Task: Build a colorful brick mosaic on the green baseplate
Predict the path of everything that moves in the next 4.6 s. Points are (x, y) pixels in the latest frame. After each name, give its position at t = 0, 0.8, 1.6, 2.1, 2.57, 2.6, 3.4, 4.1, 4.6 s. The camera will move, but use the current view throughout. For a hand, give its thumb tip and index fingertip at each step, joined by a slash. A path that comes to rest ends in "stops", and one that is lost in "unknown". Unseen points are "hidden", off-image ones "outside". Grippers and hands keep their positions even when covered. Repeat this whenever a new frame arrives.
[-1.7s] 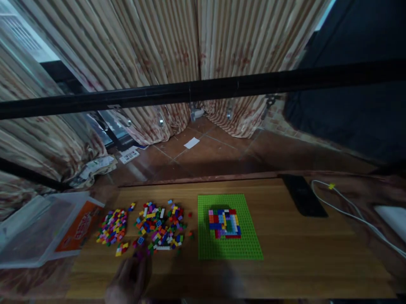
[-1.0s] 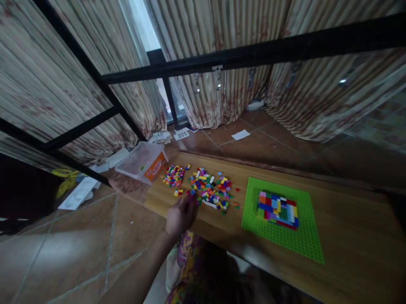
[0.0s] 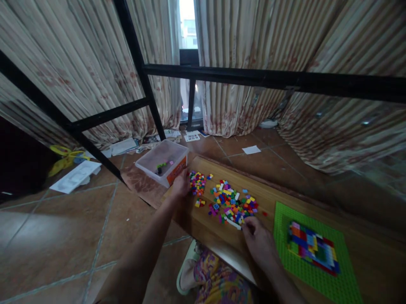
small purple brick: hidden hidden hidden (296, 277) outside outside (351, 286) (334, 264) hidden
left hand: (188, 179)/(190, 170) (193, 175)/(197, 174) (197, 171)/(196, 172) (298, 278)/(293, 276) outside outside (343, 303)/(327, 280) (341, 294)/(335, 263) (340, 297)/(331, 263)
right hand: (246, 225)/(244, 225) (247, 226)/(244, 226) (259, 229)/(252, 229) (297, 285)/(291, 272) outside outside (364, 297)/(348, 287) (348, 269)/(341, 260) (340, 257)/(338, 251)

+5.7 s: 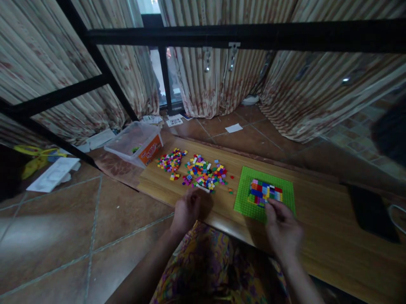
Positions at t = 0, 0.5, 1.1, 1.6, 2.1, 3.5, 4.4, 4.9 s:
small blue brick: hidden hidden (242, 207) (282, 206) (279, 206) (276, 215) (279, 207) (278, 204)
left hand: (200, 199)/(201, 190) (194, 197)/(194, 186) (205, 201)/(204, 192) (266, 221)/(268, 206) (271, 221)/(271, 206) (268, 220)/(271, 208) (273, 223)/(274, 208) (274, 223)/(274, 206)
right hand: (269, 207)/(267, 201) (209, 184)/(201, 184) (245, 209)/(238, 205) (286, 210)/(281, 208) (283, 208)/(279, 207) (282, 218)/(280, 215) (283, 209)/(281, 209) (283, 203)/(282, 208)

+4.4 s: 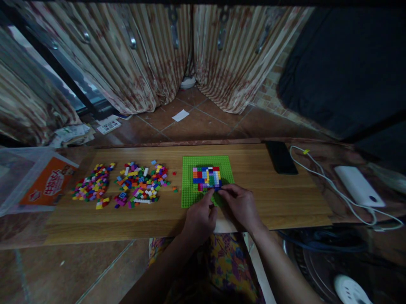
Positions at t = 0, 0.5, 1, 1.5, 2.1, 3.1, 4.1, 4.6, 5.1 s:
left hand: (216, 207)/(215, 191) (217, 207)/(215, 189) (216, 207)/(214, 187) (213, 209)/(214, 187) (212, 207)/(213, 191) (210, 192)/(213, 188) (212, 198)/(218, 187) stops

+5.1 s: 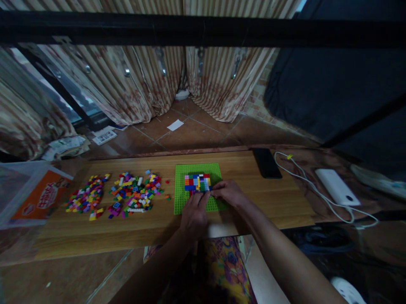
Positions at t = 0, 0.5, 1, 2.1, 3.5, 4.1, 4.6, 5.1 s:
long white brick: (136, 210) (136, 210) (136, 210) (136, 210) (149, 218) (186, 215) (189, 209) (167, 214)
left hand: (204, 205)/(210, 193) (205, 206)/(210, 192) (204, 208)/(209, 192) (182, 212)/(185, 199) (139, 227)/(140, 214) (180, 218)/(185, 215) (182, 212)/(186, 209) (151, 227)/(154, 220)
right hand: (209, 193)/(213, 193) (205, 182)/(211, 191) (210, 177)/(212, 190) (186, 173)/(189, 163) (148, 219)/(145, 222) (191, 216)/(186, 216) (195, 211)/(191, 211) (169, 219)/(166, 216)

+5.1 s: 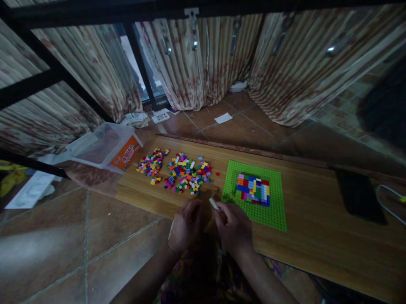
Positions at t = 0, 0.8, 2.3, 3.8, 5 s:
long white brick: (214, 204) (204, 195) stops
small pink brick: hidden hidden (199, 191) (248, 194) hidden
left hand: (201, 210)/(204, 206) (176, 199)/(181, 195) (199, 194)/(197, 190) (238, 203)/(242, 191) (239, 204)/(248, 191)
right hand: (219, 210)/(215, 206) (204, 164)/(202, 165) (212, 186)/(207, 187) (256, 191)/(250, 186) (258, 188)/(254, 180)

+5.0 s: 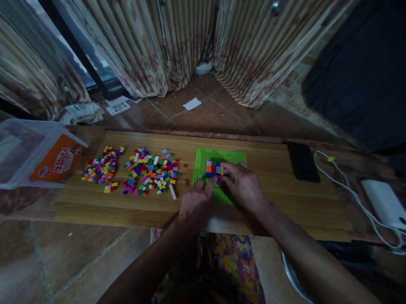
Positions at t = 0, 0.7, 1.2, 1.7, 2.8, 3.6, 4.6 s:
small orange brick: hidden hidden hidden hidden hidden (169, 190) (192, 206)
left hand: (208, 194)/(215, 178) (207, 193)/(215, 178) (208, 191)/(215, 177) (210, 191)/(216, 177) (134, 209)/(140, 200) (162, 201)/(165, 194) (192, 208)/(194, 208)
right hand: (223, 174)/(219, 167) (224, 174)/(231, 163) (224, 173)/(229, 164) (224, 173)/(228, 164) (155, 180)/(156, 179) (169, 190)/(168, 190) (193, 212)/(187, 202)

